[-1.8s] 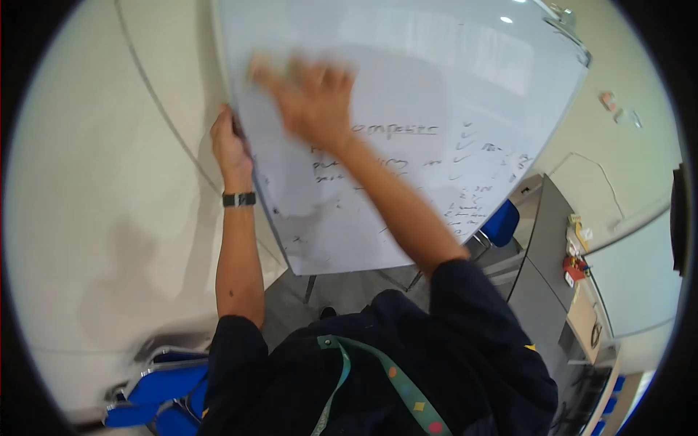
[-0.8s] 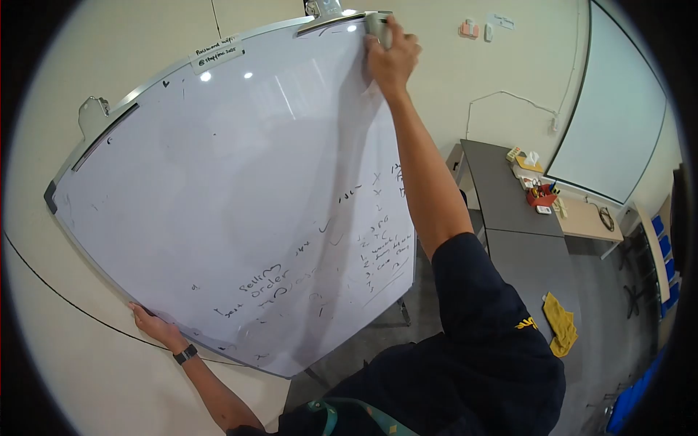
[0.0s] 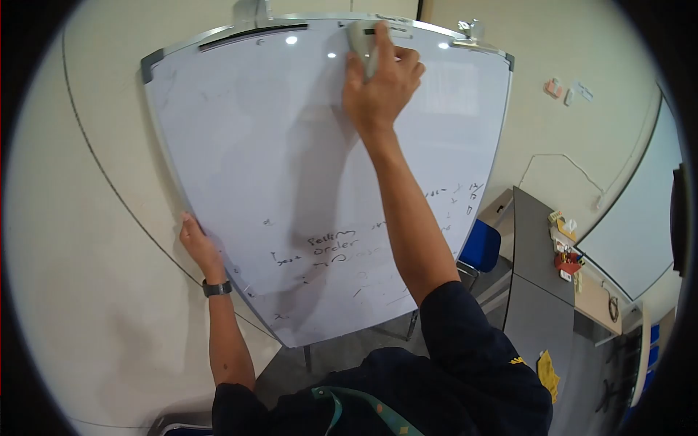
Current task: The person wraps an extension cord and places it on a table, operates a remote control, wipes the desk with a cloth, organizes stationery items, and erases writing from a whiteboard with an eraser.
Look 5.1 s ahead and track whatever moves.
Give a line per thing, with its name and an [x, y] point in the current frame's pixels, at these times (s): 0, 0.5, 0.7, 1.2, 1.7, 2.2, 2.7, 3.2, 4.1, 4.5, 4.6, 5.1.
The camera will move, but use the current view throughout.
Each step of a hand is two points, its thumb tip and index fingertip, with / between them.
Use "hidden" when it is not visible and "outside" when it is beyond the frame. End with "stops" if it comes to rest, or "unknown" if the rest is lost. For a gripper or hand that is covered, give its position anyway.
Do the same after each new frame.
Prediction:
pale gray whiteboard eraser: [365, 47] [350, 29] [324, 47] [158, 116] [439, 183] [424, 186] [433, 294] [478, 182] [413, 225] [457, 210] [388, 202] [323, 150]
left hand: [180, 216]/[201, 220] [183, 213]/[196, 234] [184, 213]/[196, 233] [184, 213]/[198, 232] [186, 213]/[201, 213] [184, 213]/[198, 210] [186, 211]/[195, 205] [190, 212]/[198, 206] [187, 213]/[194, 207] [181, 213]/[194, 203] [181, 214]/[197, 206] [186, 213]/[202, 229]
right hand: [354, 60]/[381, 28] [332, 43]/[354, 9] [313, 66]/[330, 29] [167, 134]/[142, 111] [431, 191]/[448, 174] [415, 199]/[440, 181] [429, 288]/[439, 296] [469, 186]/[490, 184] [401, 238]/[422, 230] [441, 208]/[463, 206] [375, 221]/[391, 209] [302, 160]/[306, 133]

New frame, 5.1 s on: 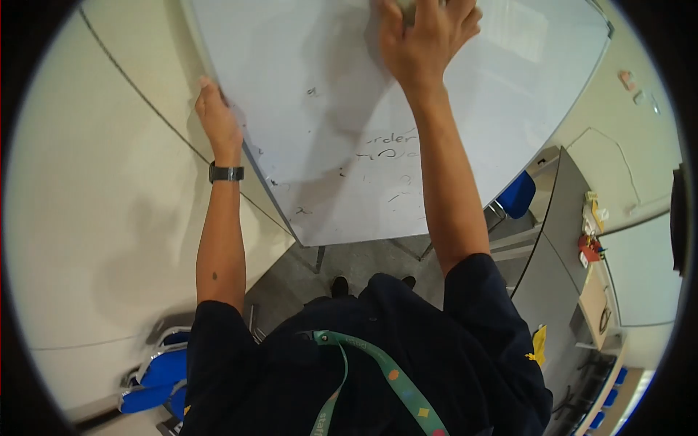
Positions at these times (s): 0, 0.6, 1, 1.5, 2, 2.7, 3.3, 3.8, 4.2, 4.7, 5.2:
pale gray whiteboard eraser: [407, 9] [304, 226] [276, 190] [338, 175] [365, 186] [373, 147] [449, 163] [462, 189] [422, 224] [413, 200] [402, 212]
left hand: [201, 80]/[220, 99] [202, 80]/[220, 102] [204, 79]/[218, 104] [201, 83]/[217, 106] [200, 82]/[214, 107] [201, 81]/[223, 97] [206, 82]/[226, 74] [211, 83]/[226, 74] [207, 84]/[219, 74] [207, 84]/[223, 74] [204, 87]/[226, 77]
right hand: [374, 15]/outside [310, 236]/[295, 233] [290, 204]/[269, 196] [354, 184]/[333, 175] [374, 185]/[358, 180] [376, 162]/[379, 145] [434, 167]/[462, 168] [455, 186]/[469, 197] [422, 216]/[429, 225] [412, 206]/[425, 196] [394, 217]/[414, 212]

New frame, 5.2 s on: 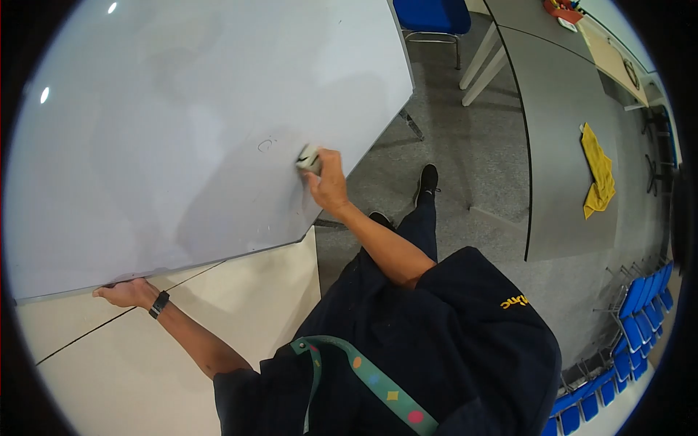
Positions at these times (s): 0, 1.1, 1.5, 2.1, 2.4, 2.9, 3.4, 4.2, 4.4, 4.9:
pale gray whiteboard eraser: [311, 160] [226, 142] [302, 213] [370, 24] outside [389, 26] [400, 19] [183, 216] [79, 152] [83, 213]
left hand: [96, 295]/[98, 268] [95, 295]/[98, 271] [97, 294]/[97, 274] [94, 294]/[100, 271] [95, 293]/[101, 270] [100, 287]/[100, 268] [93, 295]/[98, 270] [96, 291]/[111, 281] stops
right hand: [310, 170]/[321, 148] [246, 154]/[229, 141] [307, 221]/[296, 224] [349, 34]/[370, 16] outside [376, 24]/[400, 23] [389, 14]/[407, 23] [201, 199]/[178, 217] [104, 166]/[73, 158] [110, 219]/[84, 227]

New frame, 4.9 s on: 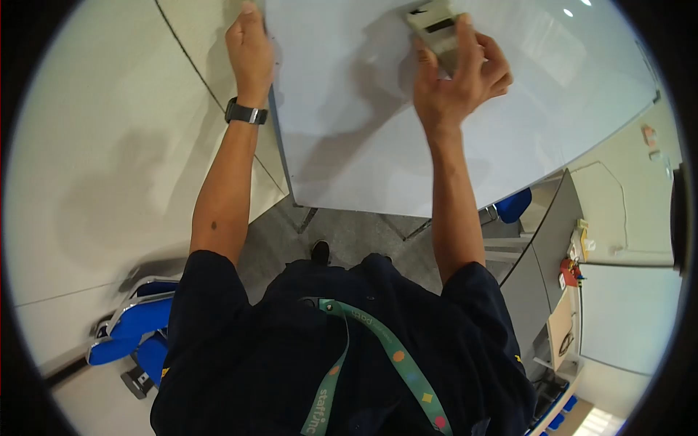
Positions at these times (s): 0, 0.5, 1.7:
pale gray whiteboard eraser: [440, 36] [299, 188] [345, 105]
right hand: [416, 64]/[424, 33] [304, 197]/[293, 187] [362, 121]/[346, 92]

